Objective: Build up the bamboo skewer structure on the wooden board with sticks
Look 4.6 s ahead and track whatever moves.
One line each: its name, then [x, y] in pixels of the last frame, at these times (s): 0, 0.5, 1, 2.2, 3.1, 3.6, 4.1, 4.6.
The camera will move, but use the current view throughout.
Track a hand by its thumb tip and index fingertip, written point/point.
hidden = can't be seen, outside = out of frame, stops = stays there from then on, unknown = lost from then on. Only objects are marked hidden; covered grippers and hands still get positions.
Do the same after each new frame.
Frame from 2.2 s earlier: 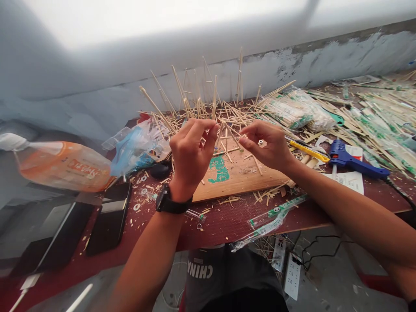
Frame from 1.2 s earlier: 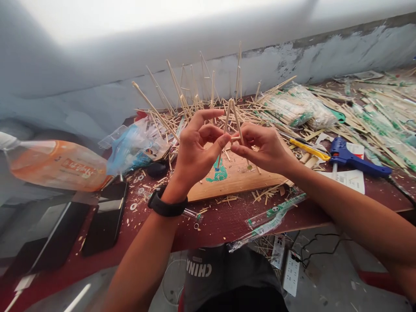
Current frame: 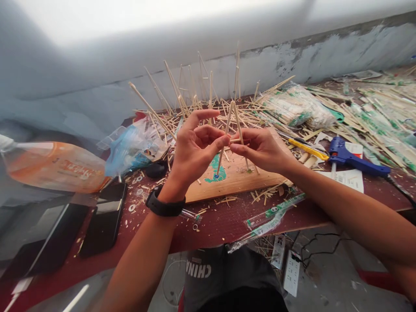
A-shaped bamboo stick frame with marbles: [233, 134] [230, 133] [222, 124] [222, 118] [231, 126] [230, 126] [232, 121] [231, 126]
left hand: [231, 140]/[221, 116] [232, 139]/[216, 111] [216, 125]/[190, 97] [210, 135]/[204, 113] [217, 136]/[207, 112] [216, 134]/[214, 115] [227, 131]/[214, 106] [228, 132]/[214, 106]
right hand: [227, 150]/[239, 152] [232, 140]/[240, 147] [234, 129]/[239, 137] [232, 123]/[234, 131] [234, 123]/[235, 128] [235, 123]/[237, 129] [239, 125]/[243, 132] [238, 133]/[244, 139]

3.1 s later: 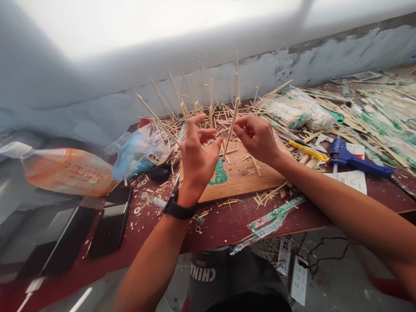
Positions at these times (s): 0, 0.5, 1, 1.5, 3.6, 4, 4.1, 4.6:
A-shaped bamboo stick frame with marbles: [231, 130] [230, 130] [231, 126] [230, 130] [254, 133] [263, 171] [259, 169] [263, 167]
left hand: [218, 140]/[208, 118] [217, 138]/[214, 121] [227, 135]/[214, 113] [228, 136]/[214, 113] [225, 158]/[222, 152] [263, 178]/[263, 150] [262, 176]/[264, 153] [261, 169]/[269, 156]
right hand: [234, 127]/[235, 133] [235, 128]/[237, 133] [238, 129]/[243, 136] [237, 137]/[243, 143] [272, 137]/[286, 148] [258, 165]/[266, 172] [258, 164]/[267, 172] [264, 164]/[280, 168]

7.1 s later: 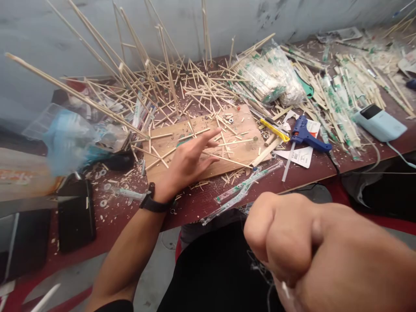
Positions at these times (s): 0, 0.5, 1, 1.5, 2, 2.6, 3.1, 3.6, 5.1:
A-shaped bamboo stick frame with marbles: [221, 152] [222, 149] [222, 154] [222, 152] [221, 149] [220, 145] [216, 146] [220, 145] [214, 138]
blue hot glue gun: [304, 135] [304, 135] [304, 135] [304, 133] [319, 125] [331, 130] [272, 149] [271, 153] [335, 141]
left hand: [217, 156]/[220, 130] [214, 157]/[218, 130] [214, 157]/[222, 131] [209, 156]/[222, 132] [211, 153]/[221, 128] [213, 151]/[215, 119] [215, 153]/[215, 118] [217, 155]/[219, 117] [210, 145]/[208, 113]

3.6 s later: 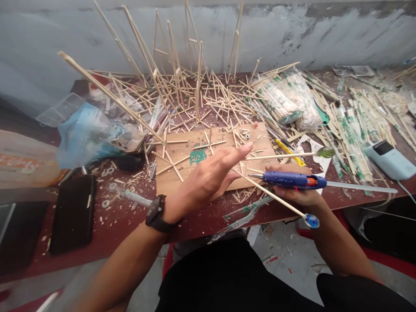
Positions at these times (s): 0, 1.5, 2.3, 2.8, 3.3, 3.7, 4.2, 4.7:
A-shaped bamboo stick frame with marbles: [247, 167] [241, 158] [244, 159] [245, 158] [246, 158] [244, 161] stops
blue hot glue gun: [292, 180] [362, 180] [267, 195] [269, 194] [278, 194] [286, 191] [279, 187] [282, 186]
left hand: [238, 174]/[259, 143] [231, 163]/[243, 136] [235, 166]/[251, 142] [235, 167]/[257, 146] [237, 169]/[254, 146] [237, 170]/[243, 140] [239, 173]/[247, 141] [239, 174]/[247, 142]
right hand: [271, 187]/[271, 191] [317, 174]/[325, 179] [255, 190]/[263, 198] [258, 190]/[264, 198] [264, 190]/[273, 197] [267, 185]/[275, 195] [263, 183]/[273, 195] [263, 182]/[273, 195]

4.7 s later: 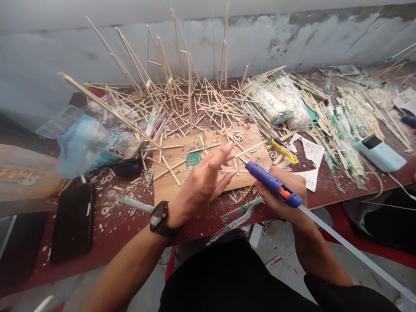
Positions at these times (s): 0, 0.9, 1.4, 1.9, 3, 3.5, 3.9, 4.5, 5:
A-shaped bamboo stick frame with marbles: [236, 163] [236, 163] [234, 160] [243, 165] [203, 135] [212, 141] [213, 144] [207, 99] [202, 117]
blue hot glue gun: [272, 184] [266, 186] [290, 190] [315, 194] hidden hidden [324, 163] stops
left hand: [232, 174]/[235, 144] [232, 174]/[234, 144] [231, 171]/[221, 135] [238, 178]/[222, 133] [205, 150]/[163, 123] [213, 156]/[179, 136] [216, 159]/[175, 132] [196, 137]/[144, 98] [192, 139]/[172, 116]

